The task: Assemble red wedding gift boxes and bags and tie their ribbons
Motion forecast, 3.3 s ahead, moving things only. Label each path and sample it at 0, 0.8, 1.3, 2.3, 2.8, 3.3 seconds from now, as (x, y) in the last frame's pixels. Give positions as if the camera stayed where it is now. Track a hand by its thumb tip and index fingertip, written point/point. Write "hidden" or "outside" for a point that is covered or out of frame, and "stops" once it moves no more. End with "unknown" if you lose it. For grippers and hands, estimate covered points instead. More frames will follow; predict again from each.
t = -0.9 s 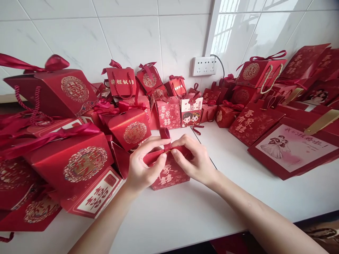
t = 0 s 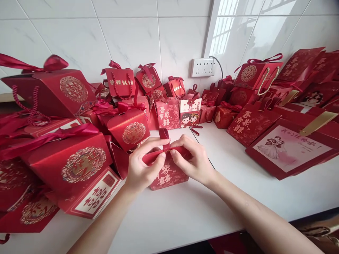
small red gift bag with gold characters and ribbon tab: (168, 169) (171, 171) (172, 171) (167, 179) (169, 178) (170, 176)
left hand: (164, 152)/(170, 142) (165, 150)/(169, 140) (167, 150)/(171, 141) (161, 144)/(176, 140) unknown

